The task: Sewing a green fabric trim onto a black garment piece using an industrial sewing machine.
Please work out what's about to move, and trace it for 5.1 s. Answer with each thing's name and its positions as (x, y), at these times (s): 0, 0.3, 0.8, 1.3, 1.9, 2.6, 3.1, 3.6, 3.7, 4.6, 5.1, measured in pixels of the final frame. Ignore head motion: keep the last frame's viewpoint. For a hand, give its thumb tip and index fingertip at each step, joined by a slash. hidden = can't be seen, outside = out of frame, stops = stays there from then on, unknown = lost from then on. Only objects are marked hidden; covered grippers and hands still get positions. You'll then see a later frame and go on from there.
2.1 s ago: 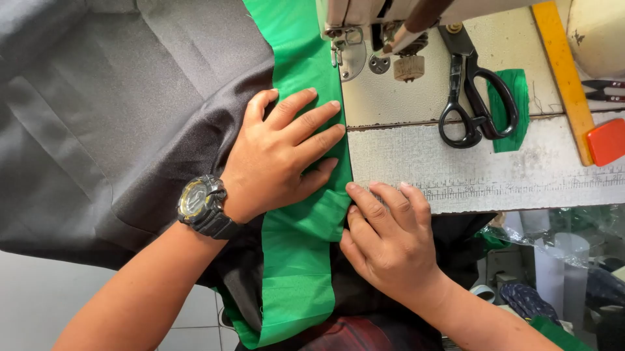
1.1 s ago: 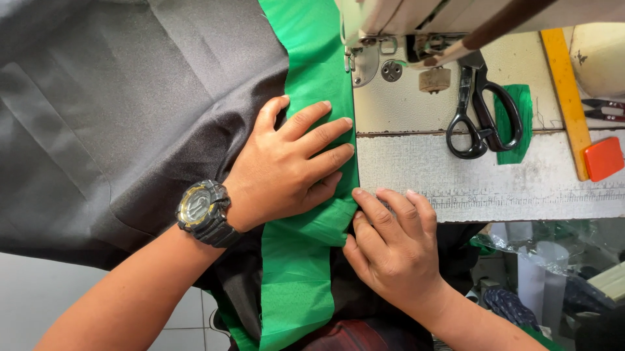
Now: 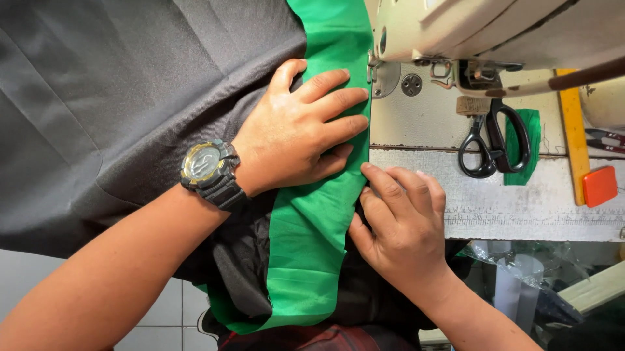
green fabric trim strip: (327, 190) (326, 174) (332, 151) (335, 149) (335, 106) (342, 63) (323, 98) stops
black garment piece with blue lining: (181, 127) (183, 121) (217, 166) (219, 156) (188, 136) (150, 73) (125, 102) (121, 124) (149, 109) (146, 104) (117, 127)
left hand: (350, 143)/(359, 125) (351, 116)/(354, 95) (341, 33)/(329, 20) outside outside outside (40, 164)/outside (139, 124)/(16, 71) (146, 93)/(31, 36) (132, 40)/outside (201, 275)/(157, 230)
right hand: (354, 206)/(364, 197) (356, 184)/(363, 171) (350, 150)/(360, 143) (401, 141)/(388, 131) (401, 140)/(393, 130) (395, 140)/(384, 133) (382, 145)/(376, 141) (384, 258)/(390, 226) (386, 243)/(411, 203) (332, 247)/(340, 211) (335, 288)/(356, 305)

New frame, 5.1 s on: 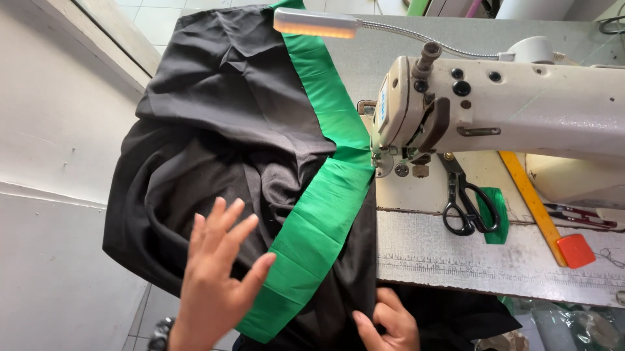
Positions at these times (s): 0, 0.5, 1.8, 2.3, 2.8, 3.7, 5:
green fabric trim strip: (344, 175) (346, 176) (362, 189) (360, 207) (372, 207) (376, 196) (368, 192)
black garment piece with blue lining: (234, 180) (239, 172) (244, 181) (244, 178) (273, 171) (269, 172) (260, 182)
left hand: (271, 257)/(256, 222) (318, 264)/(289, 217) unknown
right hand: (355, 313)/(374, 333) (375, 309)/(377, 315) (404, 309)/(404, 286) (396, 308)/(401, 296) (390, 312)/(403, 299) (385, 299)/(382, 304) (389, 204)/(386, 197)

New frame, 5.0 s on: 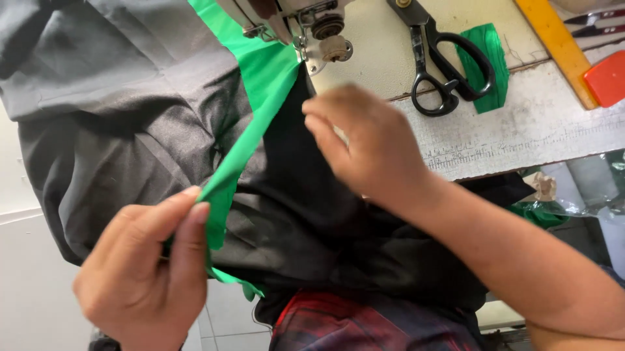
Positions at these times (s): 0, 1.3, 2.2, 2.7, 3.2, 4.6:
green fabric trim strip: (254, 127) (273, 120) (282, 111) (273, 95) (295, 124) (310, 138)
black garment piece with blue lining: (166, 151) (166, 151) (166, 151) (166, 151) (166, 151) (178, 162)
left hand: (198, 201)/(191, 195) (222, 218)/(220, 215) (220, 208)/(221, 205) (217, 166)/(186, 203) (292, 234)/(276, 255) (352, 214)/(340, 218)
right hand: (309, 124)/(304, 115) (239, 191)/(251, 200) (247, 192)/(250, 195) (300, 78)/(288, 75) (330, 168)/(328, 149) (346, 215)/(356, 202)

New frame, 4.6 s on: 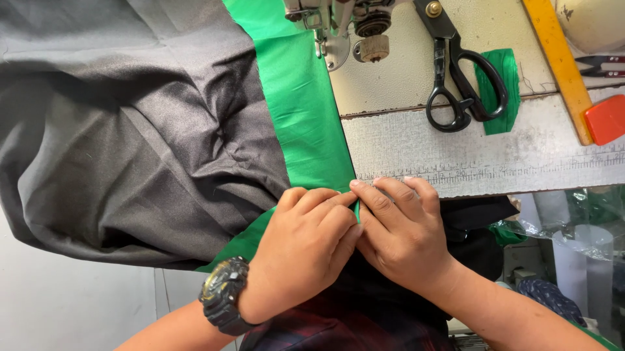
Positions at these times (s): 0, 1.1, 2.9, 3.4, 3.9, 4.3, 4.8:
green fabric trim strip: (308, 137) (319, 151) (345, 115) (316, 121) (253, 134) (253, 134) hidden
black garment piece with blue lining: (171, 146) (147, 139) (140, 170) (165, 155) (178, 147) (137, 158) (152, 141)
left hand: (360, 225)/(346, 228) (328, 149)/(319, 115) unknown
right hand: (354, 226)/(361, 212) (338, 222)/(336, 215) (320, 137)/(312, 127) (338, 128)/(325, 125) (340, 137)/(327, 132) (335, 250)/(329, 241) (319, 255)/(328, 231)

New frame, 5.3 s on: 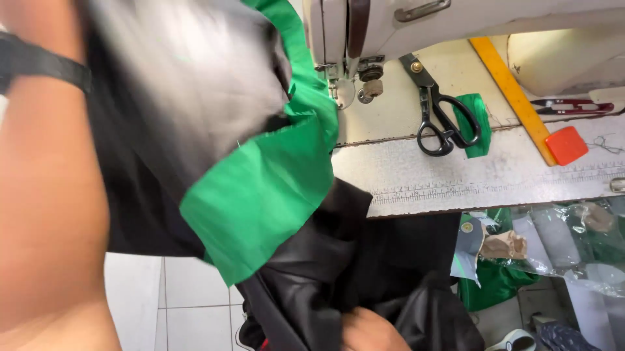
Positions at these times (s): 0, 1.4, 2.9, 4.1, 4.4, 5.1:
green fabric trim strip: hidden (275, 147) (324, 175) (324, 183) (328, 189) (322, 167)
black garment piece with blue lining: (205, 137) (195, 152) (202, 162) stops
right hand: (327, 348)/(337, 343) (331, 276)/(343, 286) (363, 258)/(363, 234) (363, 251)/(367, 243) (366, 259)/(374, 248) (361, 249)/(364, 249)

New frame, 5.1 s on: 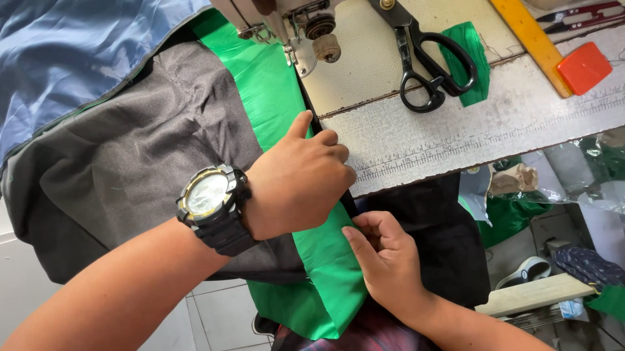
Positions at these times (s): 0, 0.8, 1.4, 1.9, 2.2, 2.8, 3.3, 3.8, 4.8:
green fabric trim strip: (293, 146) (301, 163) (291, 165) (279, 164) (264, 165) (267, 147) (271, 144) (287, 145) (295, 142)
black garment piece with blue lining: (156, 156) (156, 156) (156, 156) (156, 156) (156, 156) (156, 156) (156, 156) (159, 177) (169, 176)
left hand: (320, 186)/(326, 194) (309, 172)/(319, 138) (340, 226)/(314, 241) (277, 240)/(284, 251) (236, 244)/(241, 246) (256, 249)/(261, 256) (273, 259)/(277, 258) (327, 243)/(318, 254) (339, 235)/(336, 227)
right hand: (349, 232)/(352, 230) (350, 231)/(351, 212) (334, 259)/(340, 262) (300, 270)/(302, 262) (317, 182)/(315, 172) (288, 90)/(297, 106) (287, 126)/(293, 131) (335, 207)/(333, 193) (344, 209)/(343, 196)

